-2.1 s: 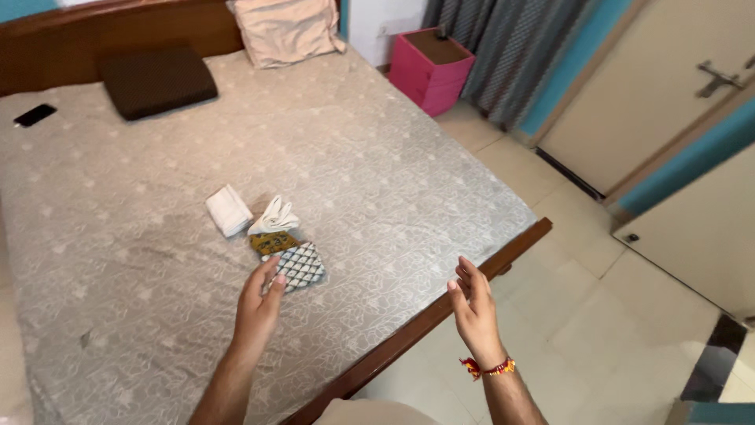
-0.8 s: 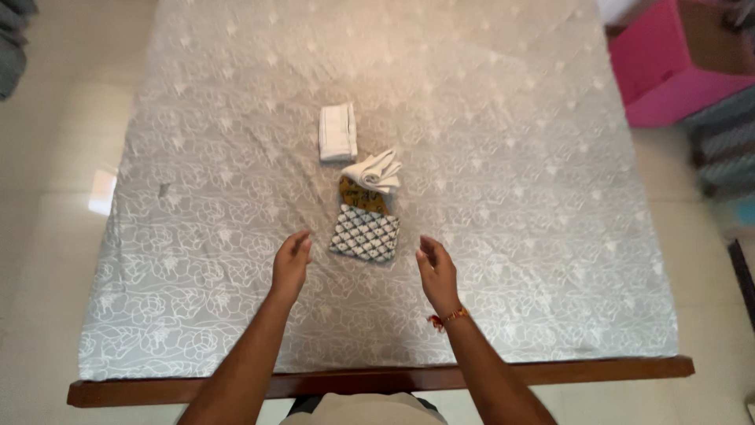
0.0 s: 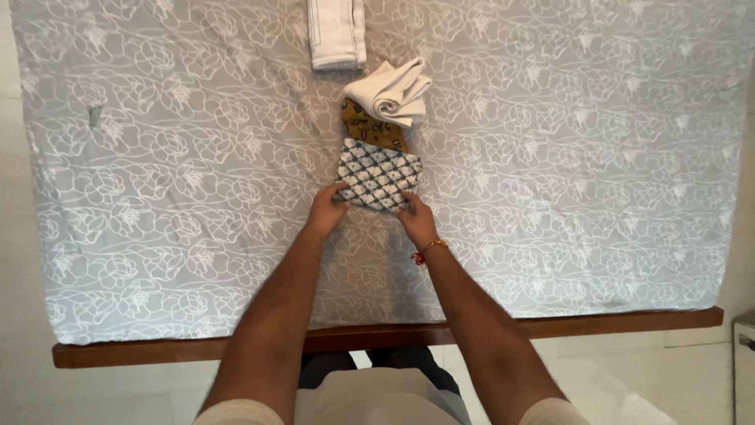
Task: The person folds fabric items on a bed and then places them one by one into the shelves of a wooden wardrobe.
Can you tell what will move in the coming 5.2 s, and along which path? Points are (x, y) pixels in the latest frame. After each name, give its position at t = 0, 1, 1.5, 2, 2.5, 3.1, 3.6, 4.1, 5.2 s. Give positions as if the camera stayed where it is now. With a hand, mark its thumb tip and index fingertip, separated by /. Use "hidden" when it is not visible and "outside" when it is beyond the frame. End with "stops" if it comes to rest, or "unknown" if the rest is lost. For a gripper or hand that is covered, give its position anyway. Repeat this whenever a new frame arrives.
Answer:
white and teal diamond-patterned folded cloth: (377, 176) (379, 279) (408, 280) (457, 286) (461, 333) (283, 395) outside outside outside
left hand: (349, 203)/(346, 182) (348, 287)/(355, 261) (364, 297)/(371, 260) (388, 314)/(392, 254) (377, 368)/(371, 295) outside/(179, 400) outside outside outside
right hand: (397, 211)/(403, 196) (413, 293)/(413, 255) (448, 303)/(443, 259) (511, 321)/(516, 265) (544, 389)/(549, 319) (361, 418)/(333, 344) outside outside outside

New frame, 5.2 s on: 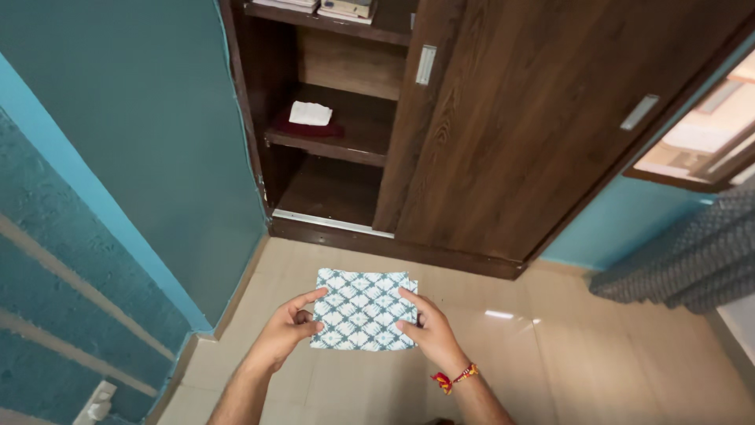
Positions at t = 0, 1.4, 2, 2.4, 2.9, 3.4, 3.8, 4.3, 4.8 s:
white and teal diamond-patterned folded cloth: (365, 311) (288, 214) (277, 189) (298, 157) (316, 141) (320, 124) (317, 116) stops
left hand: (321, 328)/(327, 292) (250, 222)/(256, 199) (243, 196)/(246, 176) (269, 163)/(270, 145) (291, 145)/(292, 129) (295, 123)/(298, 108) (293, 114)/(299, 102) (296, 114)/(303, 105) (299, 112)/(302, 106)
right hand: (398, 323)/(397, 291) (308, 216)/(312, 194) (299, 188)/(301, 170) (318, 154)/(318, 137) (337, 139)/(335, 124) (338, 126)/(340, 111) (331, 116)/(334, 105) stops

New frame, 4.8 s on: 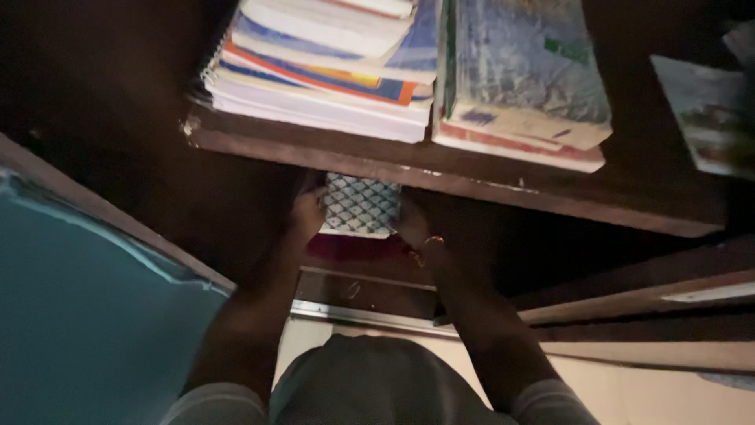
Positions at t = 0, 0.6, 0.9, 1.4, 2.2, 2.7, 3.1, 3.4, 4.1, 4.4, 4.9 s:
left hand: (327, 202)/(331, 187) (331, 199)/(329, 180) (365, 190)/(360, 183) (441, 240)/(449, 211) outside outside outside outside outside outside unknown
right hand: (382, 218)/(390, 189) (409, 227)/(419, 203) (459, 245)/(488, 219) (564, 356)/(613, 343) outside outside unknown

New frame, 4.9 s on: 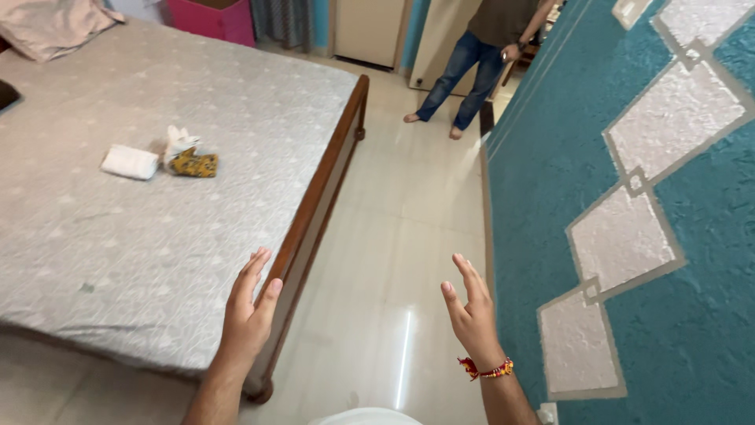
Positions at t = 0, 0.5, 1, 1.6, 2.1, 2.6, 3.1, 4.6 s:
left hand: (277, 281)/(269, 253) (360, 232)/(350, 209) (371, 208)/(363, 189) (336, 156)/(335, 140) (301, 137)/(301, 123) (279, 133)/(276, 119) (292, 119)/(287, 105) (269, 95)/(259, 84)
right hand: (444, 282)/(454, 256) (504, 246)/(513, 225) (510, 235)/(520, 216) (454, 184)/(471, 170) (419, 166)/(435, 153) (405, 149)/(419, 135) (419, 129)/(428, 119) (367, 71)/(368, 60)

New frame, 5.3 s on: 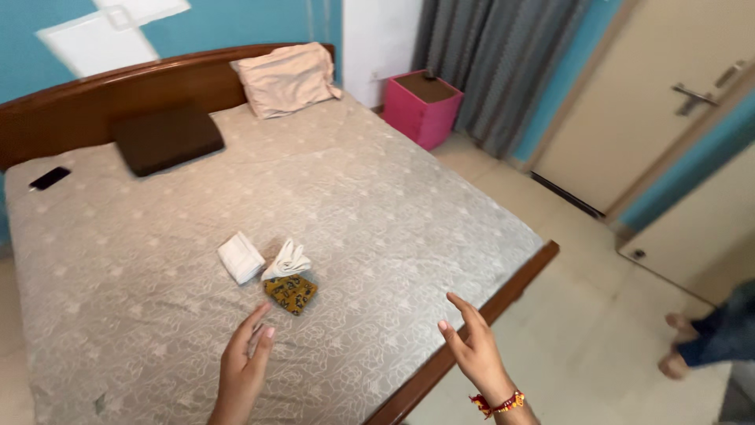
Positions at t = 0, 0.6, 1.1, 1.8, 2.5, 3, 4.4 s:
mustard yellow floral folded cloth: (290, 293) (290, 293) (290, 293) (290, 293) (290, 293) (299, 299) (258, 311)
left hand: (270, 328)/(266, 305) (291, 310)/(282, 296) (277, 318)/(264, 305) (257, 331)/(253, 323) (291, 315)/(286, 308) (313, 316)/(303, 309) (269, 333)/(269, 328)
right hand: (441, 323)/(449, 293) (411, 260)/(410, 235) (385, 254)/(379, 228) (338, 284)/(335, 267) (326, 306)/(321, 293) (339, 316)/(334, 299) (319, 316)/(313, 298)

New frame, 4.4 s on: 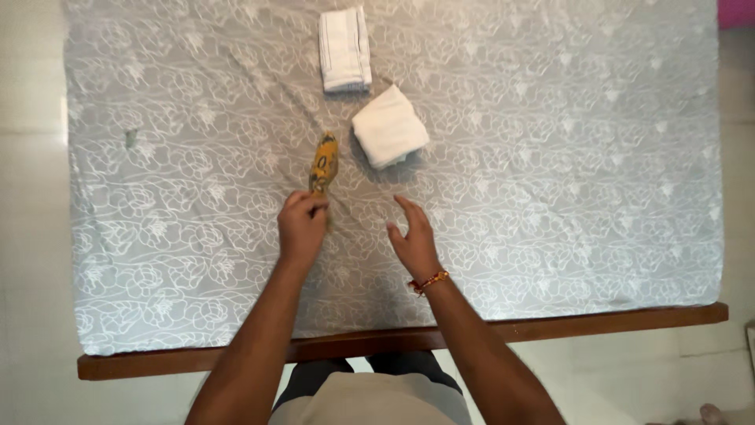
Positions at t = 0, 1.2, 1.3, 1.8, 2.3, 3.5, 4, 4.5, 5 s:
mustard yellow floral folded cloth: (323, 169) (360, 310) (362, 309) (329, 315) (322, 343) (422, 348) (380, 379) outside outside
left hand: (322, 207)/(325, 200) (294, 302)/(306, 266) (296, 320)/(309, 278) (263, 327)/(274, 270) (245, 357)/(262, 289) (349, 395)/(336, 312) outside/(280, 378) outside outside
right hand: (390, 225)/(397, 197) (410, 269)/(412, 257) (408, 261)/(403, 252) (383, 332)/(380, 275) (381, 373)/(387, 308) (492, 369)/(486, 291) (451, 366)/(426, 294) (344, 415)/(297, 349) outside

